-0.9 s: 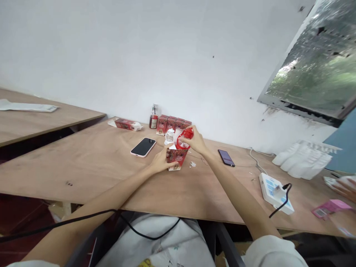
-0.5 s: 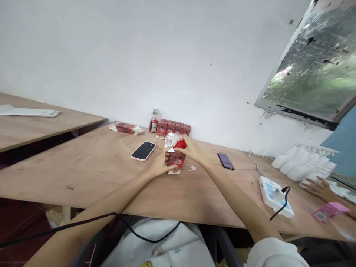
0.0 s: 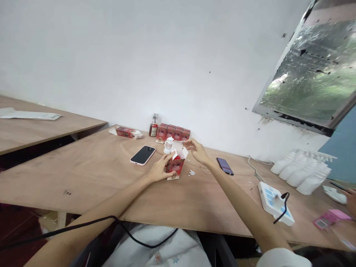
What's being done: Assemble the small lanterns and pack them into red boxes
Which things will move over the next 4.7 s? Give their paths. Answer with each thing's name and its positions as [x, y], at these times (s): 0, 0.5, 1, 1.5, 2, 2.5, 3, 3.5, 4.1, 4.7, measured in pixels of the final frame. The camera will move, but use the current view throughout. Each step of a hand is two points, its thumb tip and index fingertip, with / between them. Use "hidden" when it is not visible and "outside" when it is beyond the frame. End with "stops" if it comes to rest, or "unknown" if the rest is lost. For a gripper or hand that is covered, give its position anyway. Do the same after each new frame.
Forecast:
red lantern box: [175, 168] [175, 167] [176, 167] [174, 167] [201, 143] [198, 144] [193, 141] [193, 139] stops
left hand: [174, 172]/[174, 152] [175, 172]/[177, 155] [176, 172]/[171, 149] [175, 170]/[172, 152] [179, 177]/[180, 166] [188, 167]/[186, 158] [190, 160]/[188, 152] [189, 157]/[189, 149] [178, 158]/[179, 160] [170, 163]/[171, 164]
right hand: [189, 150]/[181, 143] [177, 155]/[172, 146] [175, 154]/[169, 150] [170, 162]/[169, 147] [204, 145]/[199, 134] [199, 144]/[199, 136] [195, 142]/[195, 134] [192, 141]/[200, 131] [186, 159]/[194, 150] [183, 172]/[180, 168]

